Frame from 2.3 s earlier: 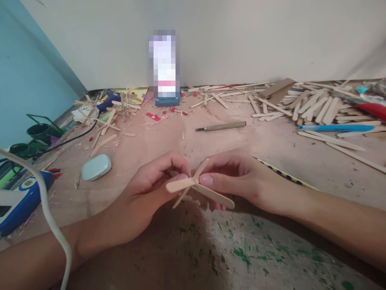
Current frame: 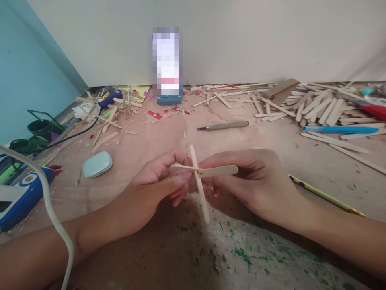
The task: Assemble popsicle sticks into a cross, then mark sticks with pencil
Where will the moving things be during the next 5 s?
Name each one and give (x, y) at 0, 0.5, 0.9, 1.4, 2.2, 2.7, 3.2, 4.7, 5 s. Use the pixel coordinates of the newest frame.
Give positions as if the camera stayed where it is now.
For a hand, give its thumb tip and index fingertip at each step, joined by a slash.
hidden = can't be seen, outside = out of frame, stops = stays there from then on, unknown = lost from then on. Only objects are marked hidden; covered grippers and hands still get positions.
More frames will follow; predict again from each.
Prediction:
popsicle stick cross: (197, 172) (196, 173) (189, 163) (190, 168) (190, 169) (192, 166) (190, 170) (185, 160) (193, 167)
notched popsicle stick: (207, 172) (205, 173) (197, 160) (198, 165) (199, 168) (200, 166) (196, 164) (192, 160) (199, 164)
left hand: (194, 171)/(194, 175) (193, 173)/(192, 176) (187, 160)/(186, 171) (189, 166)/(200, 159) (190, 168)/(188, 182) (188, 174)/(187, 158) (183, 167)/(185, 168) (182, 168)/(179, 171) (184, 174)/(190, 176)
right hand: (199, 175)/(192, 177) (196, 177)/(190, 172) (187, 215)/(188, 145) (186, 223)/(186, 169) (189, 231)/(194, 186) (189, 226)/(190, 176) (190, 236)/(191, 184) (190, 182)/(190, 185) (194, 181)/(207, 201)

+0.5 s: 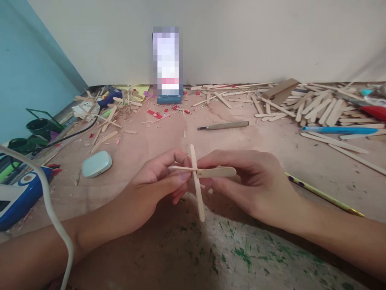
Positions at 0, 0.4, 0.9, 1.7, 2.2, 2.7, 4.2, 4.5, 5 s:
popsicle stick cross: (196, 172) (189, 163) (190, 167) (190, 169) (192, 165) (189, 169) (185, 159) (192, 166) (190, 168)
notched popsicle stick: (205, 172) (196, 160) (198, 165) (199, 167) (200, 165) (196, 164) (192, 160) (199, 164) (196, 168)
left hand: (192, 172)/(192, 175) (186, 160)/(186, 170) (189, 166)/(200, 159) (190, 168)/(188, 182) (187, 173)/(187, 158) (183, 167)/(184, 168) (182, 168)/(178, 170) (183, 173)/(190, 175) (191, 180)/(187, 177)
right hand: (196, 177)/(190, 172) (187, 214)/(188, 145) (186, 223)/(186, 168) (188, 230)/(194, 186) (189, 225)/(189, 176) (190, 236)/(190, 183) (190, 181)/(190, 184) (194, 180)/(207, 200) (194, 179)/(200, 197)

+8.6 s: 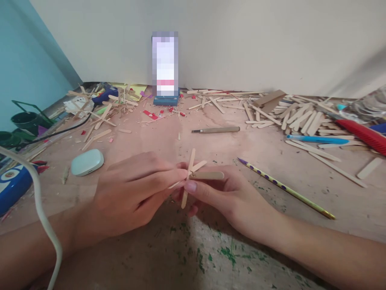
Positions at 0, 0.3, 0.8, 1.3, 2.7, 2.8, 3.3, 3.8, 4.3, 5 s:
popsicle stick cross: (189, 174) (190, 173) (190, 173) (182, 166) (184, 181) (184, 182) (186, 172) (185, 177) (186, 165) (187, 170)
notched popsicle stick: (199, 176) (199, 173) (199, 176) (189, 168) (189, 178) (189, 179) (193, 170) (192, 173) (194, 165) (193, 168)
left hand: (174, 184)/(192, 183) (177, 181)/(190, 181) (177, 178)/(192, 178) (172, 168)/(177, 169) (174, 182)/(184, 191) (176, 183)/(188, 190) (177, 169)/(187, 170) (172, 174)/(187, 180) (178, 168)/(183, 162) (178, 169)/(188, 172)
right hand: (176, 192)/(180, 205) (172, 199)/(178, 196) (176, 190)/(174, 194) (178, 187)/(195, 202) (195, 174)/(203, 199) (194, 174)/(200, 197) (196, 162)/(210, 195) (193, 169)/(209, 201) (197, 154)/(207, 194) (193, 163)/(202, 193)

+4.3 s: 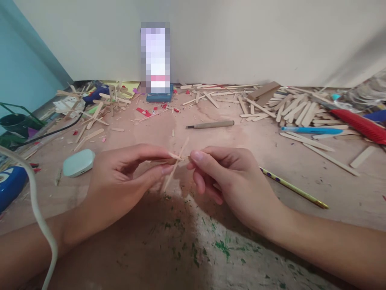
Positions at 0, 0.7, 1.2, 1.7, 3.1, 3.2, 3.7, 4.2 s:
popsicle stick cross: (177, 161) (179, 166) stops
left hand: (169, 164)/(174, 158) (170, 165)/(180, 167) (165, 166)/(174, 166) (166, 171)/(175, 172) (163, 170)/(169, 186) (163, 169)/(171, 184) (170, 178)/(166, 195) (170, 176)/(170, 191)
right hand: (188, 149)/(199, 189) (184, 158)/(193, 188) (168, 179)/(173, 203) (172, 183)/(178, 204) (176, 178)/(190, 205) (178, 176)/(187, 203) (177, 181)/(186, 198) (177, 177)/(186, 194)

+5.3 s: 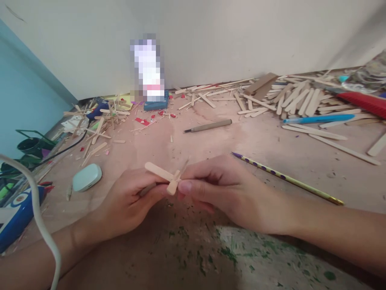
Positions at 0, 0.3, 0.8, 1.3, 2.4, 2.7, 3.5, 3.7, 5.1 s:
popsicle stick cross: (174, 180) (178, 173) (176, 177) (173, 171) (176, 172) (176, 174) (183, 183) (187, 191) (175, 156)
notched popsicle stick: (180, 172) (183, 160) (178, 167) (176, 160) (179, 162) (180, 163) (186, 161) (193, 150) (197, 157)
left hand: (170, 186)/(175, 196) (172, 182)/(173, 197) (168, 185)/(168, 201) (167, 178)/(161, 196) (172, 181)/(167, 196) (175, 182)/(174, 197) (177, 188)/(172, 207) (181, 197)/(173, 215) (185, 178)/(190, 188)
right hand: (174, 192)/(188, 208) (184, 172)/(191, 198) (184, 179)/(183, 198) (178, 178)/(177, 194) (178, 177)/(181, 200) (180, 174)/(189, 200) (183, 157)/(189, 163) (189, 144)/(204, 157) (177, 161)/(185, 166)

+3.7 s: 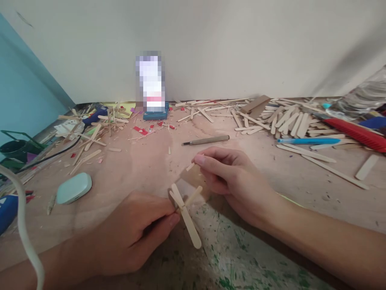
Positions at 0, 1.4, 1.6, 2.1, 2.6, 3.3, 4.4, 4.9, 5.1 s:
popsicle stick cross: (183, 209) (172, 169) stops
notched popsicle stick: (192, 166) (196, 173) (188, 184) (181, 184) (184, 224) (173, 192) hidden hidden hidden
left hand: (177, 216)/(167, 237) (183, 196)/(187, 207) (183, 205)/(192, 218) (179, 185)/(178, 204) (177, 238)/(184, 245) (179, 199)/(170, 224) (175, 196)/(178, 219) (185, 194)/(169, 213) unknown
right hand: (189, 161)/(203, 174) (176, 177)/(183, 182) (167, 191)/(180, 203) (187, 169)/(196, 190) unknown

